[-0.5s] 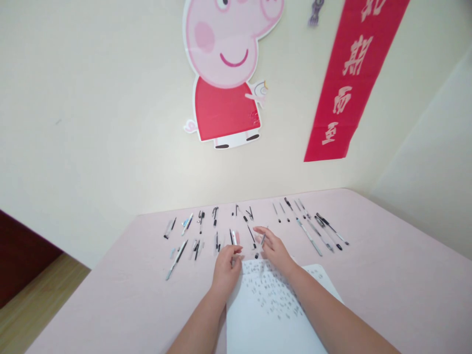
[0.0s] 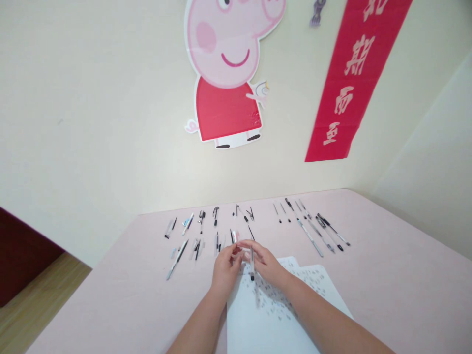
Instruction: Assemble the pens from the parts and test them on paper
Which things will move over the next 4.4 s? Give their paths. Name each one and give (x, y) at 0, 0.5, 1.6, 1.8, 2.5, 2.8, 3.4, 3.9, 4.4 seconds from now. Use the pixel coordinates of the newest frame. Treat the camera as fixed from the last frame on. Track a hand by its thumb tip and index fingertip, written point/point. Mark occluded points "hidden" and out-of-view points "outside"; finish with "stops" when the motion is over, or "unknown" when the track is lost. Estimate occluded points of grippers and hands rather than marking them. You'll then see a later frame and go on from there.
gray pen with black end: (252, 263) (250, 270) (261, 246) (261, 246) (261, 246) (261, 245) (260, 245) (258, 244) (250, 244)
left hand: (240, 256)/(241, 246) (236, 253)/(238, 249) (237, 259)/(242, 253) (237, 258)/(242, 253) (240, 258)/(245, 254) (242, 257)/(245, 256) (241, 258)/(245, 257) (238, 255)/(241, 252) (238, 251)/(238, 250)
right hand: (245, 255)/(238, 245) (243, 261)/(234, 249) (252, 246)/(242, 247) (252, 246)/(242, 247) (252, 246)/(242, 249) (252, 244)/(242, 247) (251, 245)/(240, 252) (258, 238)/(257, 240) (257, 243)/(255, 242)

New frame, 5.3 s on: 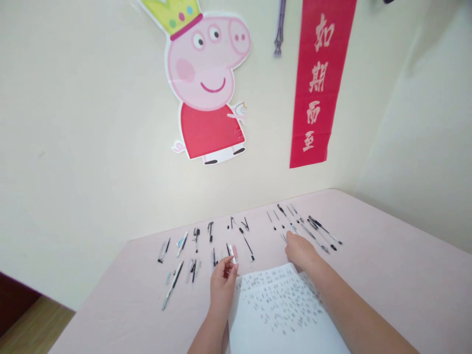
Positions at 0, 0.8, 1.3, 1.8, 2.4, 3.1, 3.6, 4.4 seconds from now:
gray pen with black end: (286, 240) (293, 238) (295, 243) (297, 248) stops
black ink refill: (248, 245) (248, 245) (248, 245) (248, 245) (248, 243) (249, 245) (254, 244) (257, 239)
left hand: (237, 264)/(234, 259) (237, 264)/(235, 260) (229, 261)/(236, 266) (226, 262)/(233, 267) (231, 267)/(234, 262) (233, 267)/(235, 262) stops
right hand: (294, 246)/(288, 241) (301, 243)/(296, 240) (284, 244)/(283, 241) (265, 256)/(265, 254) (249, 263)/(248, 260) (250, 263)/(252, 263) stops

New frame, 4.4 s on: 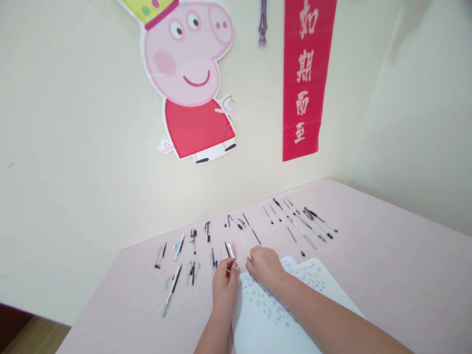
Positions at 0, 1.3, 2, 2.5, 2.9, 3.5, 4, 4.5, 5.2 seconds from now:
black ink refill: (255, 235) (256, 235) (251, 232) (244, 252) (245, 256) (243, 257) (228, 258) (230, 261) hidden
clear pen barrel: hidden (224, 258) (217, 257) (213, 259) (213, 260) (216, 257) (224, 258) stops
left hand: (235, 264)/(237, 262) (236, 261)/(233, 260) (222, 256)/(222, 259) (218, 259)/(219, 260) (218, 259)/(218, 260) (222, 256)/(221, 260) (233, 260)/(232, 260) (238, 263)/(236, 262) (234, 260)/(231, 259)
right hand: (249, 258)/(252, 260) (264, 248)/(266, 247) (265, 246)/(263, 249) (261, 260)/(261, 259) (265, 261)/(262, 262) (262, 261)/(260, 261) (250, 261)/(250, 259) (248, 264)/(250, 260) (260, 242)/(260, 244)

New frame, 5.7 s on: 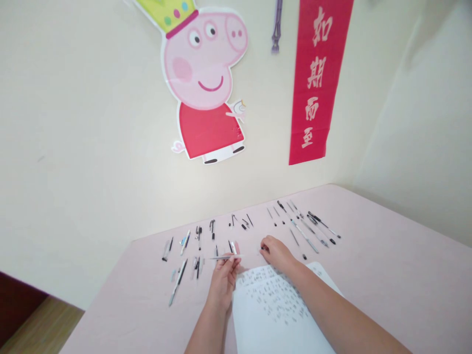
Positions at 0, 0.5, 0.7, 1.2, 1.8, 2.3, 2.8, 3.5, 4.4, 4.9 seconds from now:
small black pen tip: (263, 249) (250, 252) (248, 254) stops
right hand: (263, 251)/(262, 250) (252, 255)/(249, 253) (251, 258)/(249, 256) (251, 258)/(248, 257) (250, 256)/(248, 256) (250, 257)/(247, 257) (249, 257)/(247, 257) (248, 257)/(248, 259) (248, 259)/(246, 258) (248, 254)/(248, 260)

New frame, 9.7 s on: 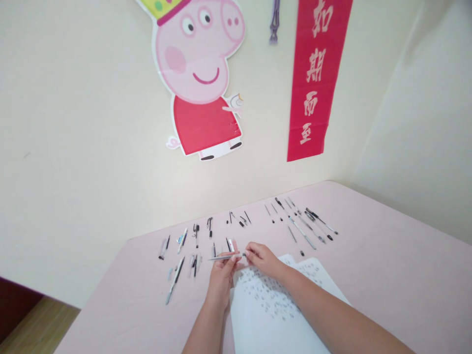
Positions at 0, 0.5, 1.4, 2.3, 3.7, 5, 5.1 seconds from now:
clear pen barrel: (226, 257) (225, 256) (225, 256) (225, 256) (226, 257) (243, 254) (244, 254)
left hand: (236, 256)/(234, 254) (236, 256)/(234, 254) (235, 256)/(234, 254) (237, 257)/(235, 255) (236, 258)/(235, 255) (247, 265)/(247, 259) (247, 265)/(247, 258)
right hand: (244, 252)/(248, 260) (244, 254)/(246, 257) (245, 252)/(249, 261) (244, 253)/(249, 263) (244, 254)/(249, 262) (248, 261)/(235, 246) (249, 258)/(237, 246)

